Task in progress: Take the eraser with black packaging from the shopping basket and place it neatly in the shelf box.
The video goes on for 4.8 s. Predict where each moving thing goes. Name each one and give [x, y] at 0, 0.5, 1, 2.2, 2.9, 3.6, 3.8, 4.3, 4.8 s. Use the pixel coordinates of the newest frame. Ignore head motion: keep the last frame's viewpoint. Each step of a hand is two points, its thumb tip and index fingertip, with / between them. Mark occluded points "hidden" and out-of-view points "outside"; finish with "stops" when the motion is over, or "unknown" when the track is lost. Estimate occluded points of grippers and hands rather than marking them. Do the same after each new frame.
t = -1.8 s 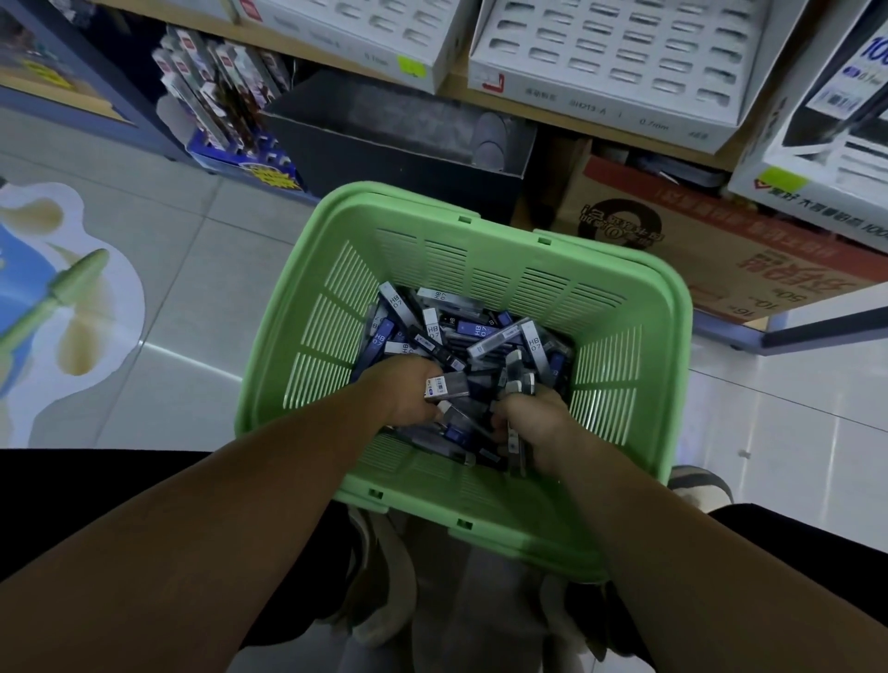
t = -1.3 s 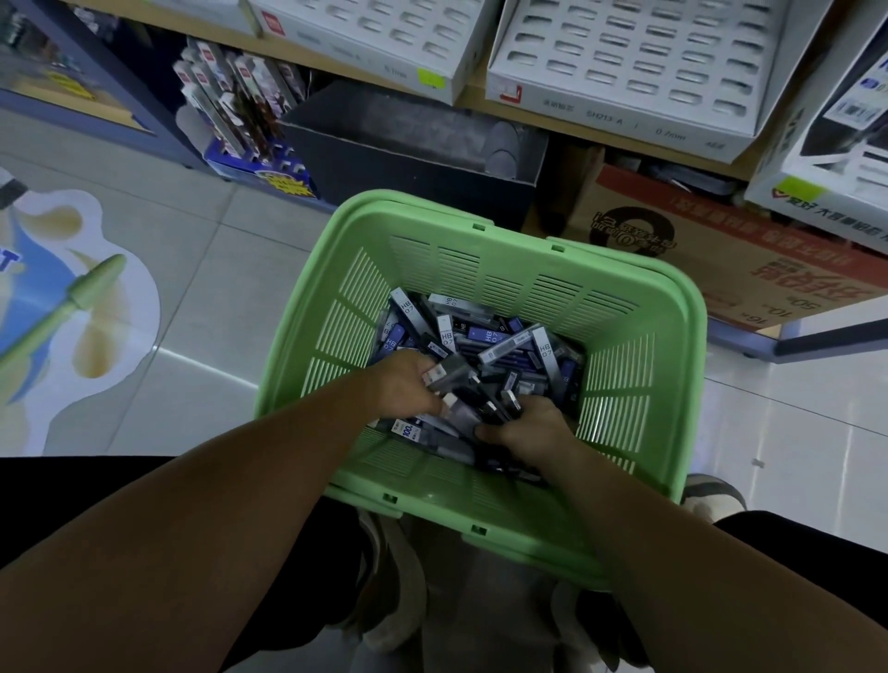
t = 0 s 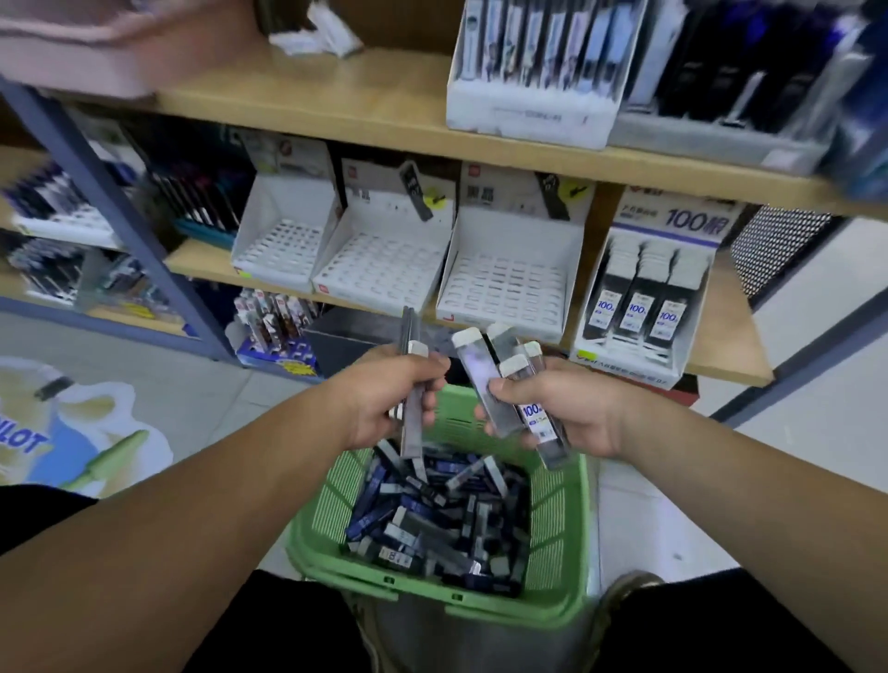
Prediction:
black case with white cap: [486, 380] [558, 318] [653, 266] [668, 296] [665, 298] [658, 300] stops
black case with white cap: [413, 400] hidden hidden [588, 311] [601, 305] [606, 295] [614, 296] [636, 294] [644, 300]
left hand: [451, 367]/[450, 371] [557, 273]/[540, 271] [646, 306]/[625, 292] [626, 309]/[617, 311] [637, 307]/[623, 303] [639, 288]/[612, 296] [634, 310]/[617, 299] [626, 282]/[617, 291] [643, 293]/[644, 297]
right hand: [490, 390]/[484, 397] [559, 299]/[555, 301] [662, 259]/[656, 268] [682, 278]/[689, 276] [671, 278]/[682, 272] [664, 277]/[673, 270] [671, 256]/[677, 249] [669, 259]/[681, 261] [672, 255]/[679, 259]

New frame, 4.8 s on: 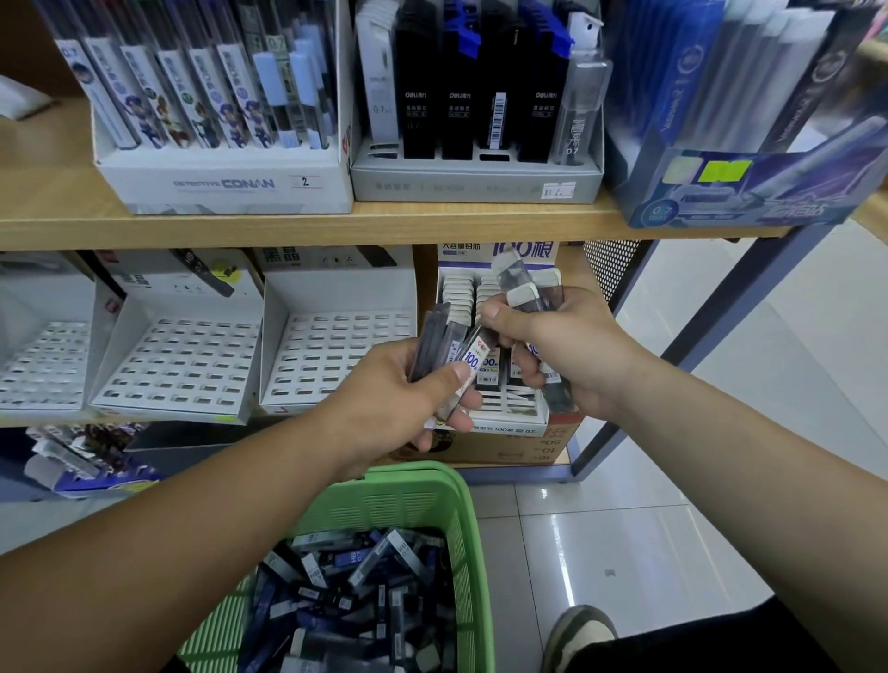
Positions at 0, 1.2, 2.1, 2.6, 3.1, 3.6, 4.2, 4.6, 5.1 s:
small HB lead case with white label: [451, 343] [456, 374] [460, 377] [458, 380] [422, 378] [245, 362] [289, 384] [333, 379] [331, 350]
black case with white cap: [469, 369] [530, 359] [526, 365] [528, 365] hidden hidden hidden hidden hidden
left hand: [464, 365]/[470, 365] [463, 389]/[458, 373] [470, 393]/[460, 375] [468, 393]/[459, 381] [414, 392]/[416, 385] [227, 367]/[252, 376] [284, 369]/[284, 390] [328, 379]/[334, 372] [277, 372]/[284, 377]
right hand: [486, 311]/[497, 312] [532, 336]/[539, 314] [525, 345]/[525, 319] [534, 345]/[539, 308] [451, 354]/[455, 338] [295, 373]/[311, 378] [384, 394]/[397, 397] [408, 377]/[422, 382] [345, 327]/[349, 313]

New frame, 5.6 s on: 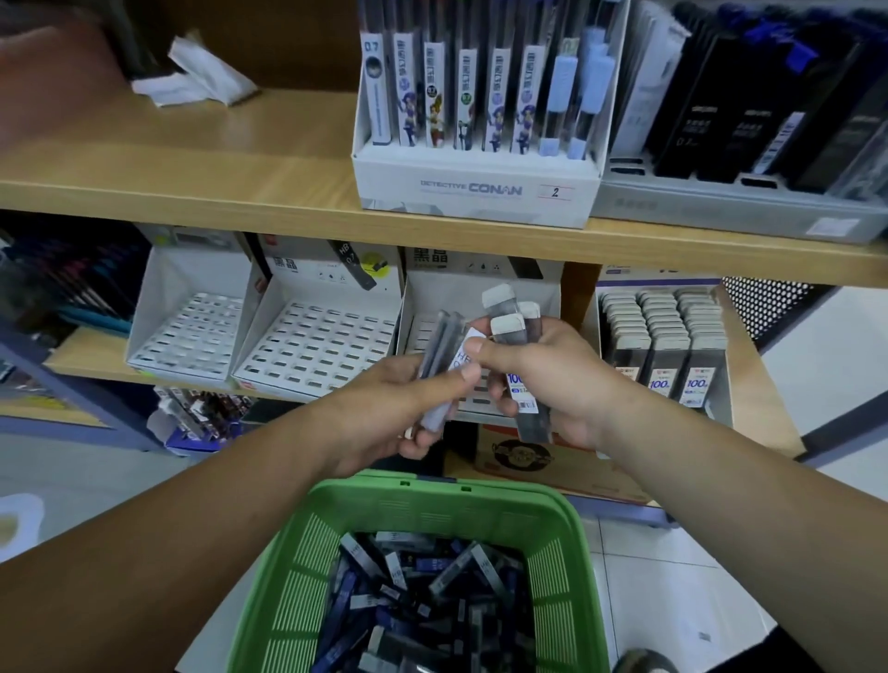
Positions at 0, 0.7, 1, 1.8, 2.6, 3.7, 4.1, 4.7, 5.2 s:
small HB lead case with white label: [455, 372] [497, 387] [524, 370] [587, 385] [584, 385] [588, 395] [641, 428] [652, 431] [602, 364]
black case with white cap: [519, 377] [535, 377] [558, 370] [661, 392] [640, 395] [641, 386] [649, 386] [661, 385] [673, 384]
black case with white cap: hidden hidden [509, 358] [581, 374] [578, 376] [579, 374] [624, 385] [659, 400] [665, 402]
black case with white cap: hidden hidden [494, 357] [570, 370] [567, 372] [568, 371] [602, 376] [591, 362] [583, 351]
left hand: [485, 375]/[470, 395] [546, 421]/[506, 411] [560, 409]/[528, 403] [617, 415]/[593, 404] [612, 420]/[592, 411] [621, 412]/[588, 400] [655, 427]/[643, 419] [661, 461]/[634, 447] [634, 371]/[624, 410]
right hand: [468, 348]/[470, 339] [552, 311]/[516, 328] [613, 323]/[607, 343] [670, 376]/[679, 361] [643, 378]/[648, 364] [644, 373]/[651, 333] [644, 365]/[650, 343] [718, 360]/[721, 368] [706, 408]/[715, 405]

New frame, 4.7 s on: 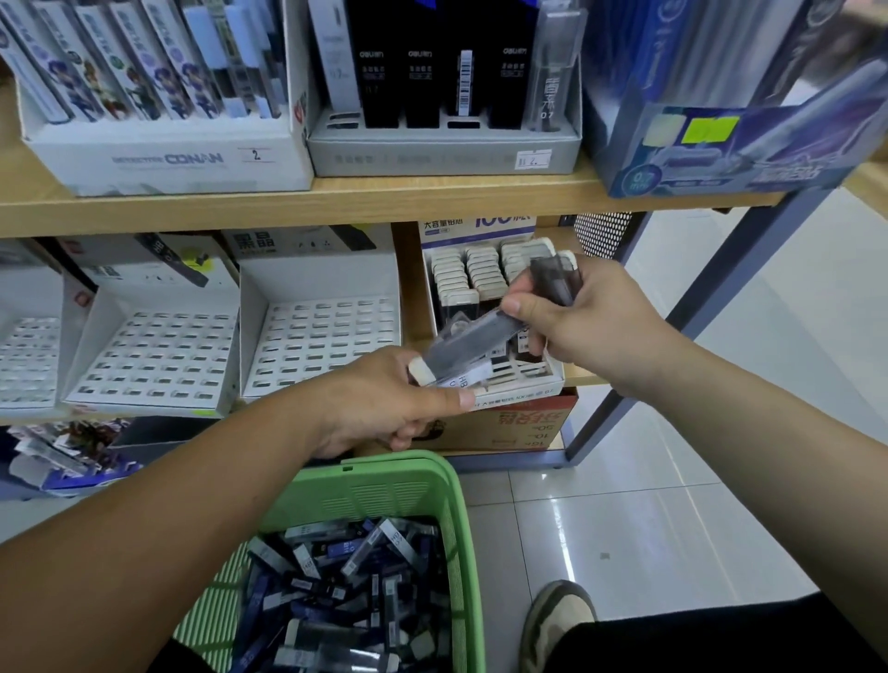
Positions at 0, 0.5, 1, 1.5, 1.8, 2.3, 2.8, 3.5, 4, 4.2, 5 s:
small HB lead case with white label: [468, 376] [417, 321] [442, 318] [448, 352] [448, 367] [444, 374] [496, 383] [502, 326] [506, 288] [514, 305] [513, 278]
black case with white cap: [465, 346] [468, 346] [493, 363] [507, 327] [509, 335] [496, 343] [499, 329] [504, 309] hidden hidden hidden
black case with white cap: [401, 320] [397, 311] [435, 294] [430, 313] [436, 327] [435, 333] [473, 366] [528, 340] [546, 323] [548, 331] hidden
black case with white cap: hidden hidden hidden [541, 283] [536, 295] [504, 308] [511, 314] [584, 325] [623, 352] [624, 338] [584, 349]
black case with white cap: hidden hidden hidden [557, 286] [550, 296] [521, 307] [532, 318] [599, 329] [647, 359] [658, 353] [621, 339]
left hand: [473, 402]/[458, 394] [444, 322]/[448, 361] [475, 339]/[469, 345] [447, 348]/[445, 359] [453, 352]/[456, 360] [452, 360]/[454, 365] [493, 399]/[489, 391] [491, 316]/[496, 343] [524, 300]/[523, 271] [525, 316]/[527, 288] [543, 278]/[533, 286]
right hand: [509, 299]/[514, 306] [495, 345]/[507, 341] [491, 341]/[479, 302] [519, 311]/[517, 287] [525, 315]/[518, 294] [503, 325]/[491, 301] [491, 347]/[493, 343] [541, 362]/[548, 349] [596, 329]/[587, 337] [606, 316]/[596, 325] [568, 334]/[565, 333]

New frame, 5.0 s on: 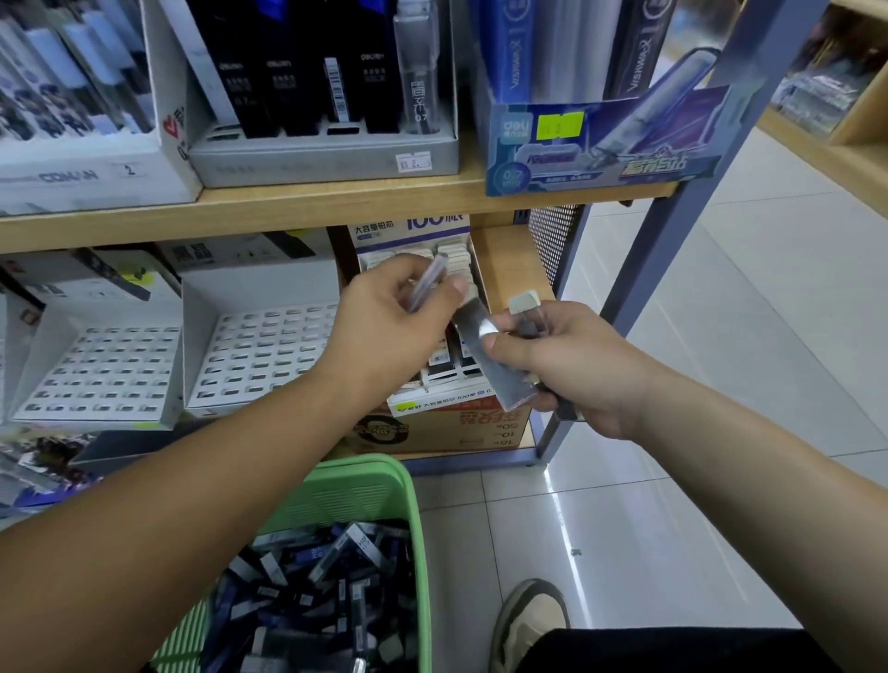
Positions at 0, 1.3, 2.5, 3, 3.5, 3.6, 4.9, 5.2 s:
small HB lead case with white label: [426, 282] [374, 320] [388, 320] [329, 304] [385, 339] [389, 337] [341, 328] [355, 312]
black case with white cap: [490, 350] [380, 359] [385, 369] [387, 364] [387, 364] [387, 364] hidden hidden
black case with white cap: [536, 337] [480, 358] [444, 348] [408, 324] [440, 375] [439, 376] [400, 353] [399, 354]
left hand: [454, 280]/[448, 289] [393, 340]/[375, 325] [385, 337]/[389, 285] [366, 321]/[358, 308] [384, 349]/[405, 323] [385, 346]/[407, 319] [375, 346]/[368, 329] [378, 328]/[377, 293]
right hand: [482, 335]/[483, 334] [463, 370]/[438, 346] [448, 354]/[451, 338] [420, 332]/[438, 317] [433, 381]/[439, 369] [433, 381]/[440, 371] [390, 375]/[416, 371] [388, 340]/[407, 298]

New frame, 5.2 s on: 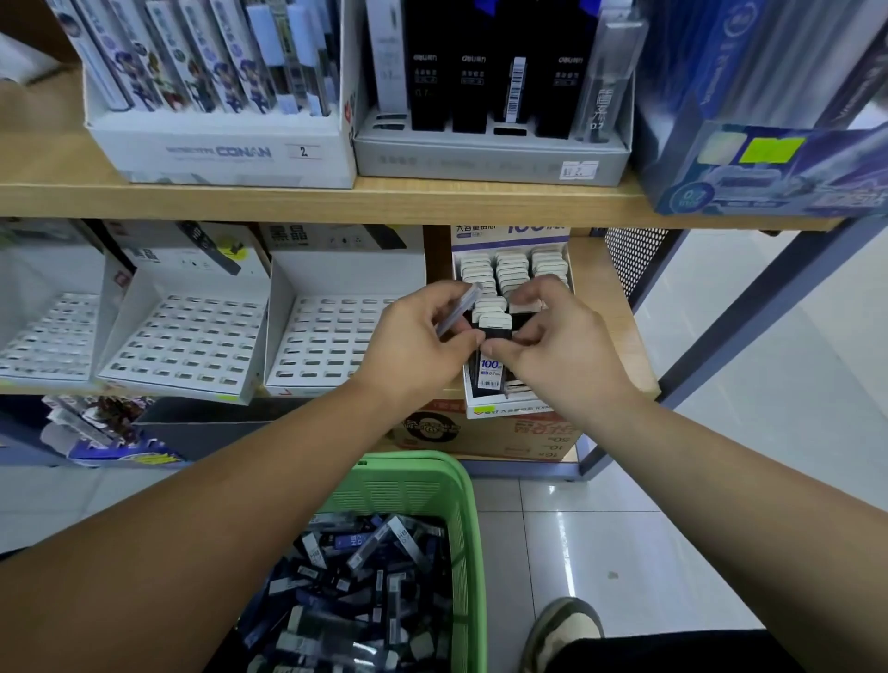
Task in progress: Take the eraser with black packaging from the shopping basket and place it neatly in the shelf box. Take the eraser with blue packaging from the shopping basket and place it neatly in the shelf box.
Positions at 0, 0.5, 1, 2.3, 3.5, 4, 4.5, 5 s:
small HB lead case with white label: [457, 311] [452, 309] [424, 332] [289, 281] [280, 289] hidden hidden hidden
left hand: [477, 330]/[480, 295] [479, 329]/[471, 304] [418, 349]/[438, 333] [267, 360]/[261, 364] [301, 575]/[298, 568] [303, 636]/[300, 601] [288, 649]/[301, 600] [286, 644]/[295, 634]
right hand: [486, 343]/[509, 303] [499, 332]/[500, 299] [462, 329]/[464, 281] [313, 276]/[297, 276] [336, 561]/[373, 581] [378, 589]/[396, 583] [373, 578]/[397, 570] [396, 562]/[409, 534]

